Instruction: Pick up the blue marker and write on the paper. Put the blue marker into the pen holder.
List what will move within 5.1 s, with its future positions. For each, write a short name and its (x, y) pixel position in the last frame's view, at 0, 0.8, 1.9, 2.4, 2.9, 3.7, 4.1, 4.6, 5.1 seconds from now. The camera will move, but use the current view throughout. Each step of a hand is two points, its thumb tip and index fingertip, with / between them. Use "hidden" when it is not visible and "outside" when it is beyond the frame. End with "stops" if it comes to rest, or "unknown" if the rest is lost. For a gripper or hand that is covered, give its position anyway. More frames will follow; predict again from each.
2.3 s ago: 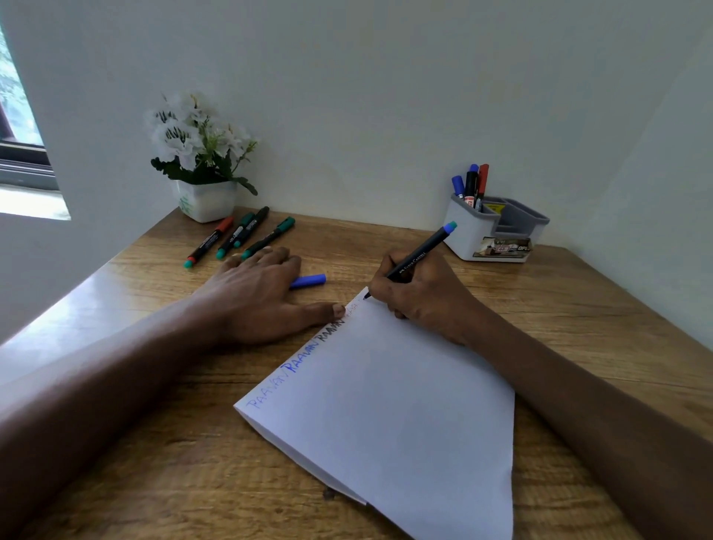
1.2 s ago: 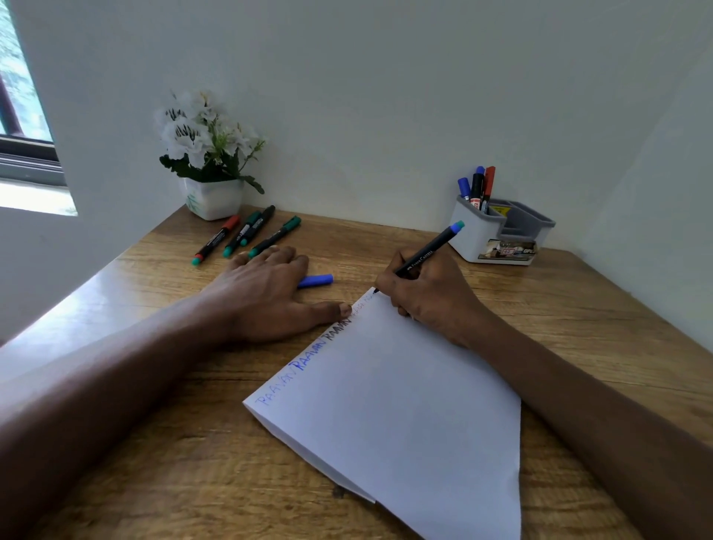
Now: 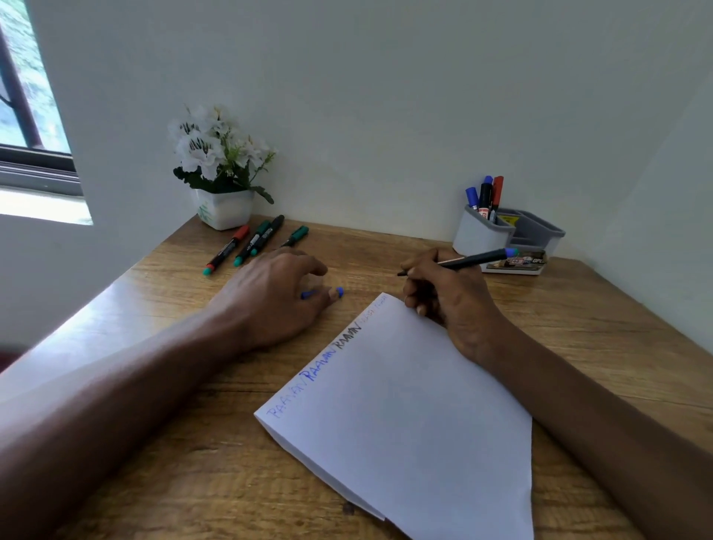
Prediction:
blue marker: (459, 263) (447, 275) (416, 269) (439, 235) (503, 210) (551, 186) (529, 203) stops
blue marker cap: (331, 293) (353, 269) (364, 276) (417, 204) (519, 170) (562, 166) (530, 196) (524, 197) (524, 197)
green marker: (290, 242) (290, 242) (290, 242) (290, 242) (290, 242) (290, 242) (290, 242) (290, 242) (275, 244)
green marker cap: (299, 235) (299, 235) (299, 235) (299, 235) (299, 235) (299, 235) (299, 235) (299, 235) (337, 237)
left hand: (341, 289)/(329, 267) (348, 277)/(357, 268) (354, 285)/(357, 283) (363, 298)/(349, 264) (361, 320)/(357, 285) (360, 318)/(360, 287) (361, 318)/(360, 286) stops
right hand: (410, 269)/(402, 271) (407, 268)/(390, 268) (395, 257)/(381, 273) (471, 204)/(417, 208) (494, 205)/(505, 190) (544, 192)/(549, 190) (542, 198)/(541, 201) (355, 228)/(343, 217) (300, 241)/(289, 238)

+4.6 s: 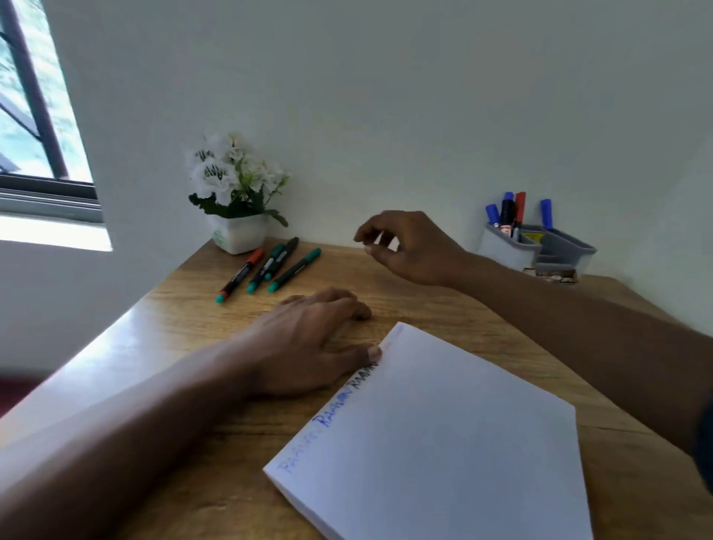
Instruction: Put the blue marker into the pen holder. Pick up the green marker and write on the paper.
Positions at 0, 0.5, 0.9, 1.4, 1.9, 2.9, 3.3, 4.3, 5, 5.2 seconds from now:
green marker: (294, 271) (283, 272) (381, 205) (621, 334) (543, 356) (574, 344) hidden (379, 400) (374, 403) (383, 403)
green marker cap: (312, 256) (352, 259) (391, 262) (398, 301) (357, 318) (357, 318) (344, 318) stops
folded white paper: (440, 451) (440, 451) (440, 451) (440, 451) (440, 451) (440, 451) (461, 456) (447, 501) stops
left hand: (382, 348)/(378, 307) (381, 348)/(374, 306) (376, 321)/(367, 279) (394, 310)/(399, 287) (389, 311)/(406, 308) (366, 315)/(350, 292) (351, 383)/(332, 313) (342, 360)/(311, 303) stops
right hand: (370, 249)/(358, 238) (314, 264)/(303, 260) (397, 244)/(399, 236) (412, 282)/(401, 283) (419, 284)/(392, 299) (431, 268)/(416, 289) (400, 289)/(386, 312) (339, 390)/(345, 388) (330, 396)/(338, 398) (332, 398)/(343, 402)

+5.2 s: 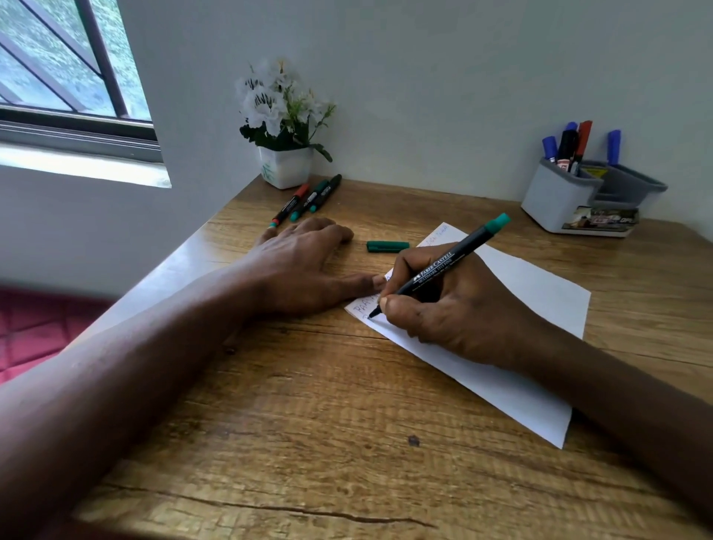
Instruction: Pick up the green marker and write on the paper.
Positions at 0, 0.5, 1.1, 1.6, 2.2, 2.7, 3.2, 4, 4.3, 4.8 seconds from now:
green marker: (440, 265) (443, 262) (449, 258) (449, 257) (450, 255) (477, 246) (497, 238) (494, 240) (469, 240) (479, 226)
green marker cap: (388, 246) (388, 246) (388, 246) (388, 246) (388, 246) (388, 246) (388, 247) (382, 233) (390, 235) (406, 228)
left hand: (386, 277)/(358, 233) (385, 277)/(357, 232) (383, 278)/(357, 231) (382, 276)/(356, 231) (383, 276)/(356, 232) (384, 271)/(359, 231) (391, 252)/(396, 232) (367, 233)/(378, 229) (380, 234)/(384, 232) (392, 229)/(386, 234)
right hand: (378, 307)/(388, 310) (381, 303)/(390, 305) (386, 291)/(394, 296) (383, 289)/(395, 296) (386, 287)/(398, 294) (410, 256)/(411, 272) (460, 205)/(417, 228) (448, 225)/(427, 225) (434, 225)/(421, 227) (441, 216)/(427, 229)

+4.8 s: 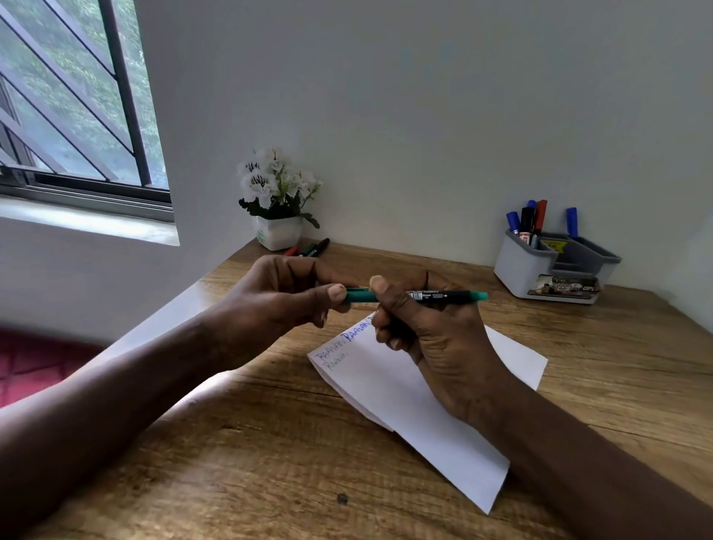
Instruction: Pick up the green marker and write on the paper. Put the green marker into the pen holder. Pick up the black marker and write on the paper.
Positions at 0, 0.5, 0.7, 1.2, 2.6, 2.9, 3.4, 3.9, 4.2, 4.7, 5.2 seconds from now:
green marker: (414, 296) (442, 261) (450, 282) (552, 237) (587, 224) stops
green marker cap: (359, 295) (421, 231) (450, 242) (584, 203) (588, 215) stops
black marker: (319, 248) (319, 248) (319, 248) (319, 248) (319, 248) (319, 248) (331, 264) (407, 196) (419, 283) (396, 290) (398, 294)
black marker cap: (323, 245) (323, 245) (323, 245) (323, 245) (323, 245) (323, 245) (352, 241) (394, 236) (364, 293) (356, 302) (344, 302)
left hand: (342, 297)/(344, 298) (350, 300)/(346, 294) (356, 323)/(352, 298) (362, 315)/(382, 296) (361, 319)/(385, 301) (362, 316)/(385, 299) (360, 319)/(383, 300) (359, 313)/(380, 287) (373, 302)/(383, 257) (375, 306)/(378, 290) (376, 304)/(388, 299)
right hand: (380, 287)/(376, 296) (469, 232)/(421, 234) (447, 266)/(439, 252) (549, 229)/(619, 185) (414, 250)/(402, 237) (341, 248)/(316, 230) (347, 249)/(339, 249) (395, 236)/(394, 229) (387, 288)/(383, 291) (394, 277)/(382, 287) (397, 276)/(386, 293)

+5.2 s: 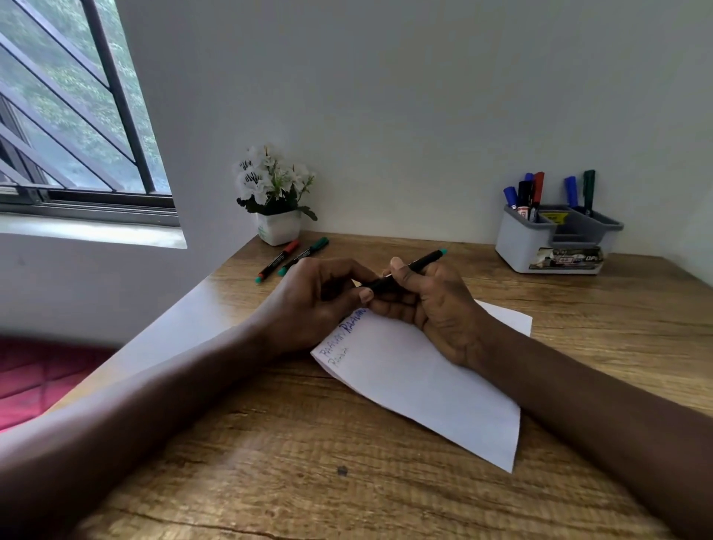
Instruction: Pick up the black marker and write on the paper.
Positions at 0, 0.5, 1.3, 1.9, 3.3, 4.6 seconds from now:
black marker: (392, 277) (407, 265) (401, 265) (402, 298) (364, 302) (373, 294)
left hand: (370, 289)/(382, 283) (368, 287)/(375, 264) (345, 292)/(327, 267) (348, 324)/(328, 275) (347, 323)/(334, 281) (348, 322)/(334, 280)
right hand: (390, 260)/(381, 278) (411, 244)/(399, 264) (389, 260)/(380, 269) (374, 288)/(354, 307) (354, 329)/(365, 332) (363, 319)/(376, 323)

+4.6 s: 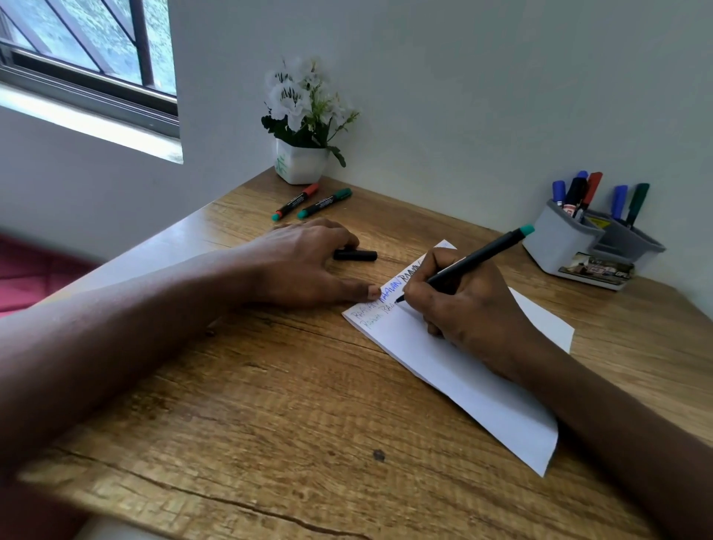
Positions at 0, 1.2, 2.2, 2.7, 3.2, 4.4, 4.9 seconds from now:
black marker: (466, 264) (469, 260) (480, 255) (492, 260) (486, 259) (467, 250) (486, 232)
black marker cap: (356, 256) (356, 256) (356, 256) (362, 264) (372, 246) (405, 251) (416, 219)
left hand: (381, 287)/(363, 237) (381, 287)/(365, 237) (382, 284)/(367, 237) (365, 260)/(381, 236) (364, 248)/(391, 241) (395, 262)/(399, 242) (417, 244)/(408, 219)
right hand: (401, 287)/(414, 295) (407, 279)/(419, 291) (422, 263)/(419, 278) (461, 231)/(423, 241) (455, 242)/(435, 238) (442, 245)/(437, 253) (473, 215)/(442, 220)

